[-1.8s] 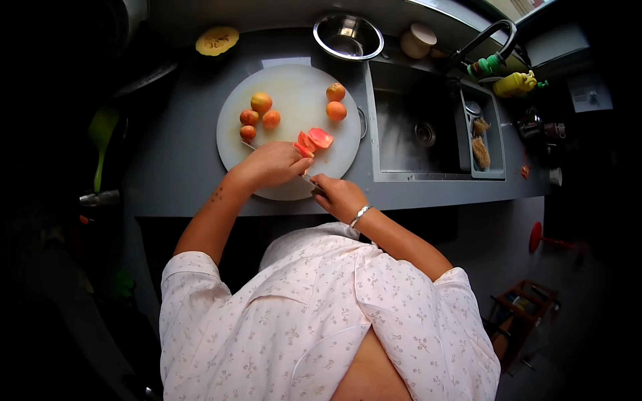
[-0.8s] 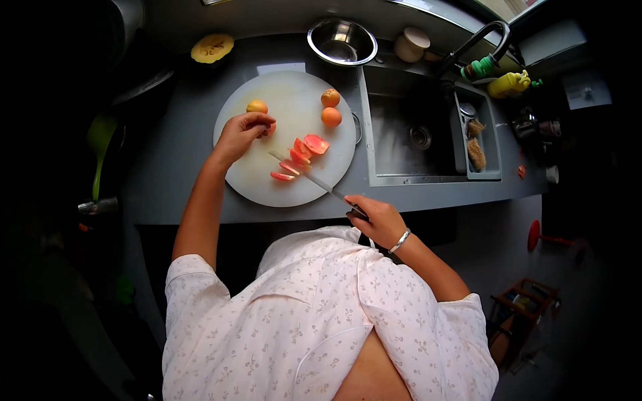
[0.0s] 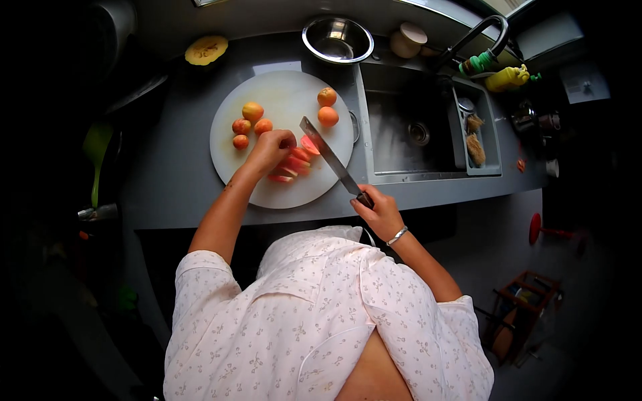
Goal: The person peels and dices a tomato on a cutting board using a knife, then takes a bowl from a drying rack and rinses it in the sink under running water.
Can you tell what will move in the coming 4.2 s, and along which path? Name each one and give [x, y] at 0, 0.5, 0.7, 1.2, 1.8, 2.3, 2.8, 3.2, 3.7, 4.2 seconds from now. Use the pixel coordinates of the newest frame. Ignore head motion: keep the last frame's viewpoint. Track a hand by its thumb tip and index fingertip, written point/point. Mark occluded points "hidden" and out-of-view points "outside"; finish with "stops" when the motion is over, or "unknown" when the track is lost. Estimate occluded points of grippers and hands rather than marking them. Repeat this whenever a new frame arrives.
kitchen cleaver with black handle: [336, 162] [343, 162] [345, 164] [343, 164] [318, 168] [318, 166] [318, 158] [325, 154] [337, 157] [338, 166]
left hand: [288, 152]/[292, 146] [285, 177]/[283, 159] [281, 182]/[281, 171] [293, 178]/[303, 166] [296, 167]/[302, 158] [295, 168]/[302, 156] [286, 162]/[288, 156] [275, 134]/[277, 127] [300, 173]/[302, 155] [289, 167]/[287, 152]
right hand: [354, 202]/[358, 191] [360, 203]/[363, 193] [361, 204]/[364, 194] [359, 206]/[363, 195] [347, 197]/[346, 184] [345, 193]/[347, 183] [344, 192]/[346, 182] [348, 189]/[351, 182] [360, 196]/[363, 188] [358, 205]/[362, 195]

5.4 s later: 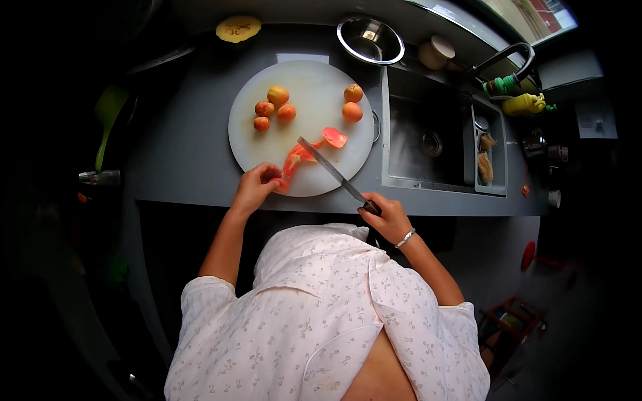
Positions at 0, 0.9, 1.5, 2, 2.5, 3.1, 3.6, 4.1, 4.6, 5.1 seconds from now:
kitchen cleaver with black handle: [336, 174] [335, 168] [333, 168] [336, 169] [335, 168] [338, 167] [341, 170] [340, 172] [312, 174] [312, 167]
stack of tomato slices: [287, 172] [286, 159] [289, 162] [284, 172] [282, 174] [285, 170] [289, 164] [289, 163] [279, 166] [276, 164]
left hand: [278, 182]/[280, 173] [294, 163]/[285, 155] [299, 167]/[282, 158] [280, 181]/[266, 167] [277, 183]/[268, 177] [276, 164]/[274, 165] [296, 163]/[277, 160] [290, 171]/[280, 155] [282, 174]/[274, 163] [281, 170]/[273, 164]
right hand: [361, 212]/[363, 198] [358, 207]/[360, 195] [356, 208]/[358, 196] [359, 207]/[361, 195] [359, 207]/[361, 195] [361, 206]/[364, 194] [363, 209]/[366, 196] [365, 209]/[366, 197] [337, 207]/[339, 197] [341, 204]/[342, 191]

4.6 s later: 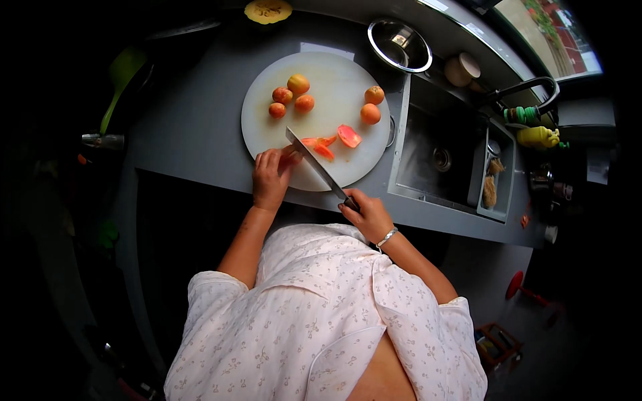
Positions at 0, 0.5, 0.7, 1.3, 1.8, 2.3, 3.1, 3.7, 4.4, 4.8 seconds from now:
kitchen cleaver with black handle: [321, 169] [323, 163] [319, 176] [316, 174] [313, 159] [314, 177] [303, 165] [290, 158] [293, 166] [278, 156]
stack of tomato slices: [290, 156] [288, 154] [289, 153] [289, 153] [287, 155] [288, 156] [285, 159] [283, 162] [282, 163] [279, 166]
right hand: [342, 207]/[345, 197] [346, 205]/[349, 191] [342, 210]/[344, 195] [336, 206]/[338, 194] [338, 198]/[338, 184] [335, 208]/[336, 195] [332, 205]/[335, 191] [316, 194]/[320, 183] [320, 203]/[325, 192] [308, 194]/[311, 181]

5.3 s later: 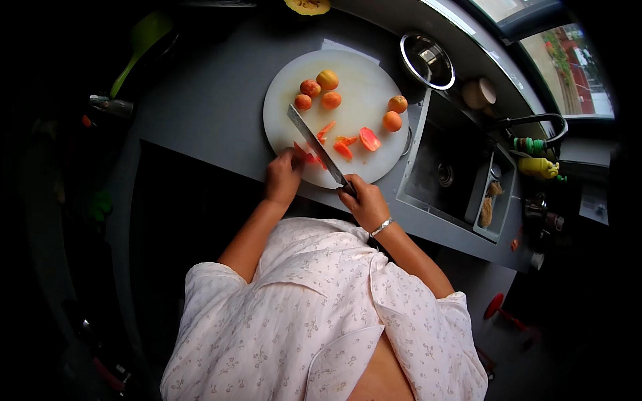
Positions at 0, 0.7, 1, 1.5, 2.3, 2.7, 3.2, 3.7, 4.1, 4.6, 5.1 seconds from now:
kitchen cleaver with black handle: [319, 149] [318, 154] [314, 156] [334, 142] [377, 139] [376, 141] [354, 153] [327, 159] [356, 154] stops
stack of tomato slices: [306, 157] [311, 157] [311, 156] [318, 153] [318, 153] [318, 153] [318, 153] [331, 147] [356, 144] stops
small bunch of tomato slices: [344, 146] [344, 146] [344, 146] [344, 146] [350, 149] [352, 151] [289, 113] [272, 131] [332, 144] stops
left hand: [300, 159]/[300, 154] [308, 162]/[304, 157] [302, 163]/[294, 156] [313, 147]/[309, 136] [349, 153]/[348, 147] [346, 154]/[347, 150] [297, 118]/[295, 110] [280, 135]/[278, 127] [330, 148]/[331, 137] stops
right hand: [341, 193]/[344, 183] [338, 198]/[341, 188] [333, 198]/[337, 187] [350, 189]/[355, 176] [382, 188]/[388, 180] [380, 189]/[385, 181] [365, 197]/[369, 189] [345, 198]/[348, 191] [367, 195]/[370, 188] stops

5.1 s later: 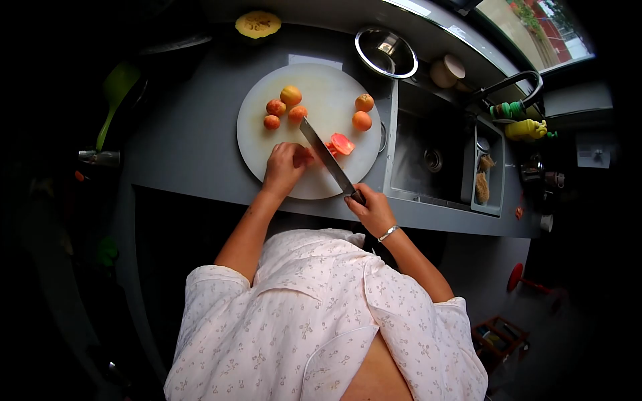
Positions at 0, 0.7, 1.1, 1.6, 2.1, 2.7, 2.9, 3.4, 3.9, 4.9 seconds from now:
kitchen cleaver with black handle: [329, 160] [314, 163] [318, 165] [308, 165] [311, 162] [310, 166] [306, 161] [327, 163] [341, 183] [332, 187]
left hand: [307, 161]/[303, 151] [298, 166]/[298, 161] [294, 171]/[293, 164] [294, 168]/[296, 164] [287, 169]/[286, 163] [289, 170]/[287, 164] [291, 169]/[289, 161] [277, 157]/[279, 145] [306, 167]/[320, 165] [302, 153]/[310, 157]
right hand: [347, 200]/[350, 193] [335, 202]/[342, 196] [339, 204]/[344, 196] [330, 202]/[337, 198] [334, 201]/[338, 193] [330, 203]/[335, 197] [326, 198]/[333, 191] [354, 203]/[358, 188] [358, 205]/[360, 192] [361, 211]/[362, 202]

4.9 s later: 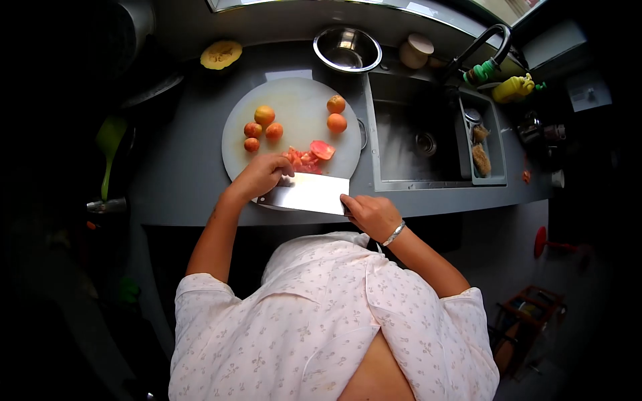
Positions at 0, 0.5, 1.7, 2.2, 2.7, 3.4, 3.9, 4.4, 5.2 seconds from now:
kitchen cleaver with black handle: [315, 194] [336, 189] [311, 189] [316, 175] [307, 177] [303, 169] [296, 178] [294, 181] [285, 175]
rounded tomato end piece: [322, 149] [322, 149] [235, 173] [276, 171] [290, 185] [299, 183] [284, 178] stops
left hand: [280, 168]/[288, 170] [274, 139]/[277, 135] [253, 170]/[236, 162] [277, 174]/[270, 162] [289, 185]/[283, 180] [300, 178]/[292, 175] [278, 173]/[271, 176] [275, 172]/[270, 174] [272, 176]/[269, 176]
right hand: [348, 211]/[347, 202] [373, 221]/[373, 203] [341, 215]/[343, 202] [340, 205]/[345, 196] [332, 208]/[336, 200] [327, 203]/[330, 193] [325, 209]/[327, 198] [323, 209]/[325, 198] [315, 205]/[318, 194]

